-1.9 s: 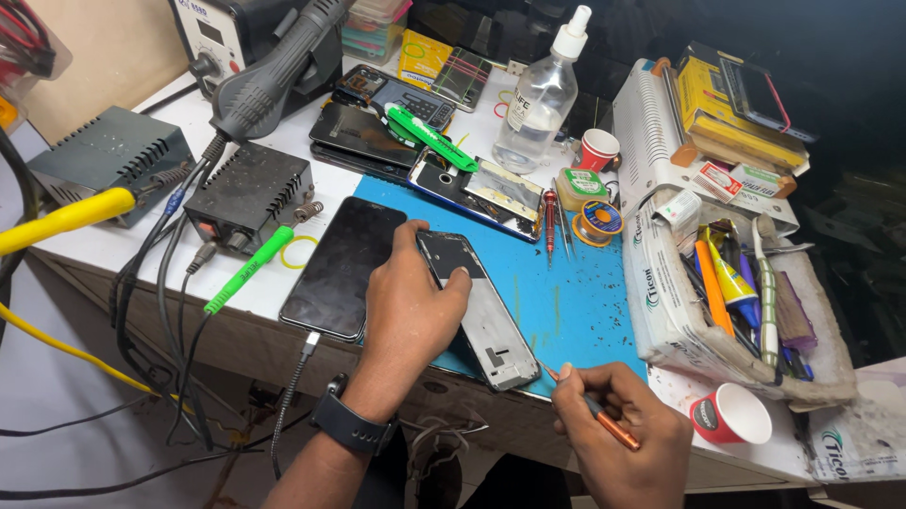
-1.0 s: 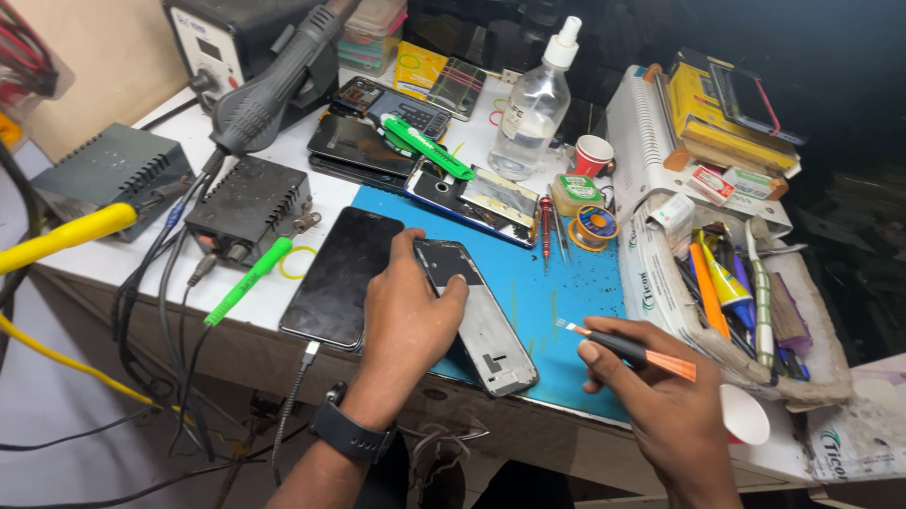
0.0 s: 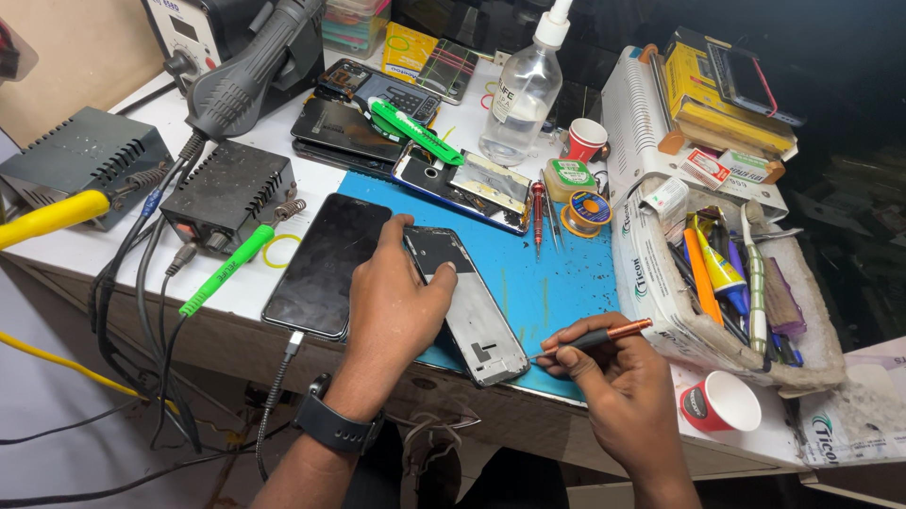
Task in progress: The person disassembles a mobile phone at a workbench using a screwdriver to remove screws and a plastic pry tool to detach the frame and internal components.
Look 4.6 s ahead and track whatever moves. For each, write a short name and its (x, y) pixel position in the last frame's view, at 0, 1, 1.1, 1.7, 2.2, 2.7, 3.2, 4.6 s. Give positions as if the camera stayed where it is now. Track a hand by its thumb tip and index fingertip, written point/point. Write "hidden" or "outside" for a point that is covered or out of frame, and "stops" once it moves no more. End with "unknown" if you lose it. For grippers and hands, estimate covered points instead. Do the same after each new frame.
black and copper blade tool: (590, 339) (588, 334) (588, 336) (589, 334) (580, 335) (593, 347) (592, 352) (583, 403)
right hand: (565, 347)/(563, 336) (562, 340)/(562, 329) (560, 342)/(562, 329) (559, 342)/(559, 331) (556, 344)/(555, 332) (565, 352)/(563, 341) (562, 355)/(561, 346) (549, 386)/(557, 376)

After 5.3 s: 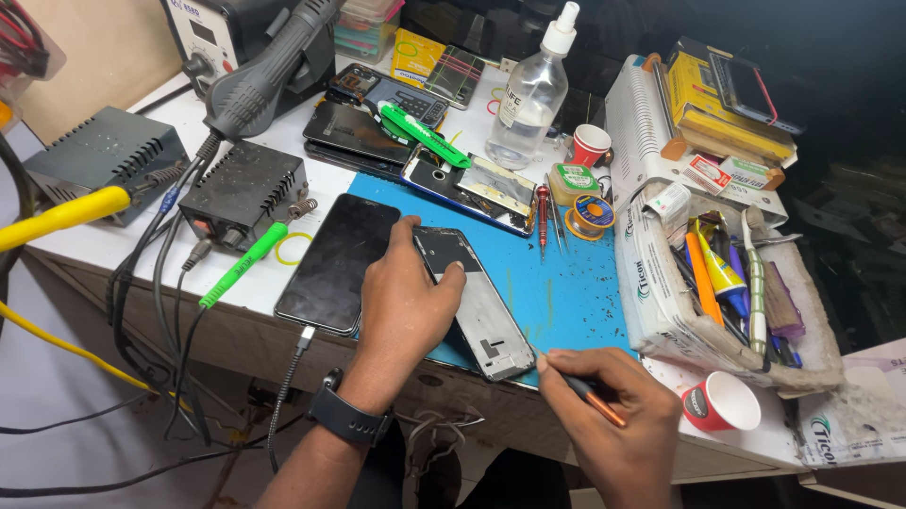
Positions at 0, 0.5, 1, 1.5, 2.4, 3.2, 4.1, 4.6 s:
black and copper blade tool: (582, 390) (582, 388) (576, 397) (581, 397) (587, 385) (587, 376) (593, 332) (582, 327)
right hand: (549, 370)/(553, 358) (548, 373)/(550, 363) (544, 377)/(548, 370) (546, 378)/(550, 367) (553, 371)/(558, 362) (552, 357)/(557, 352) (564, 340)/(569, 326) (555, 332)/(561, 319)

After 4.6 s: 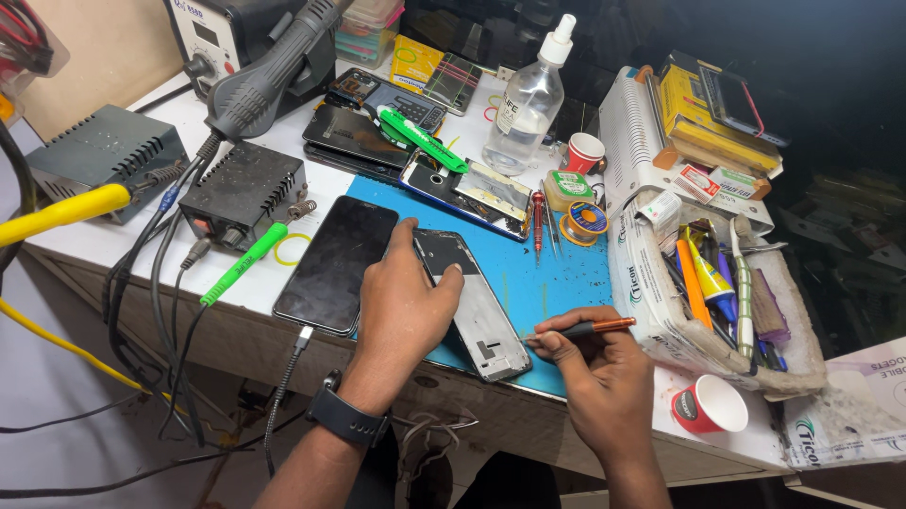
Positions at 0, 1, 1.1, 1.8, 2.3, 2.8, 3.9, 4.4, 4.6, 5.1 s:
right hand: (551, 336)/(557, 323) (553, 329)/(560, 321) (551, 326)/(560, 317) (561, 316)/(564, 314) (556, 318)/(561, 313) (560, 318)/(564, 314) (554, 326)/(565, 315) (551, 326)/(560, 320) (547, 323)/(557, 318) (544, 322)/(553, 319)

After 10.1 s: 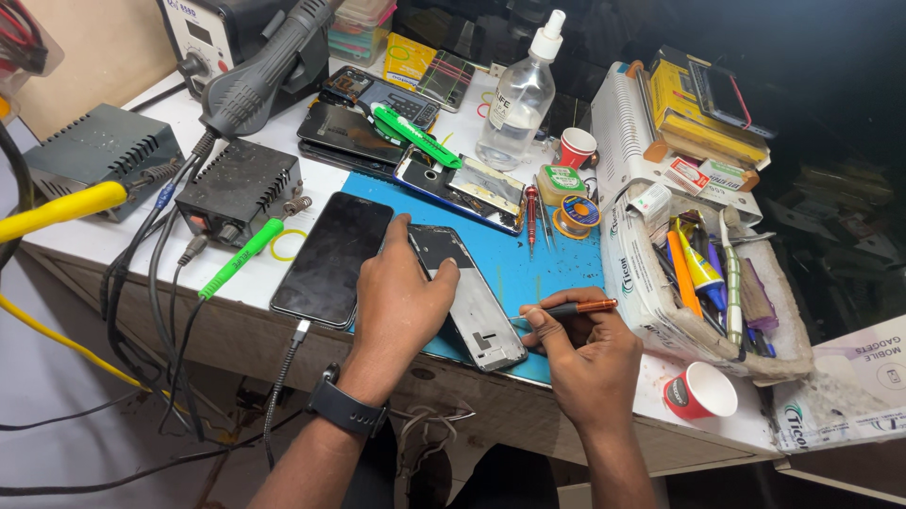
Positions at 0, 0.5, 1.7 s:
black and copper blade tool: (562, 311) (575, 345) (574, 369)
right hand: (532, 310)/(544, 306) (543, 336)/(545, 325) (542, 347)/(561, 358)

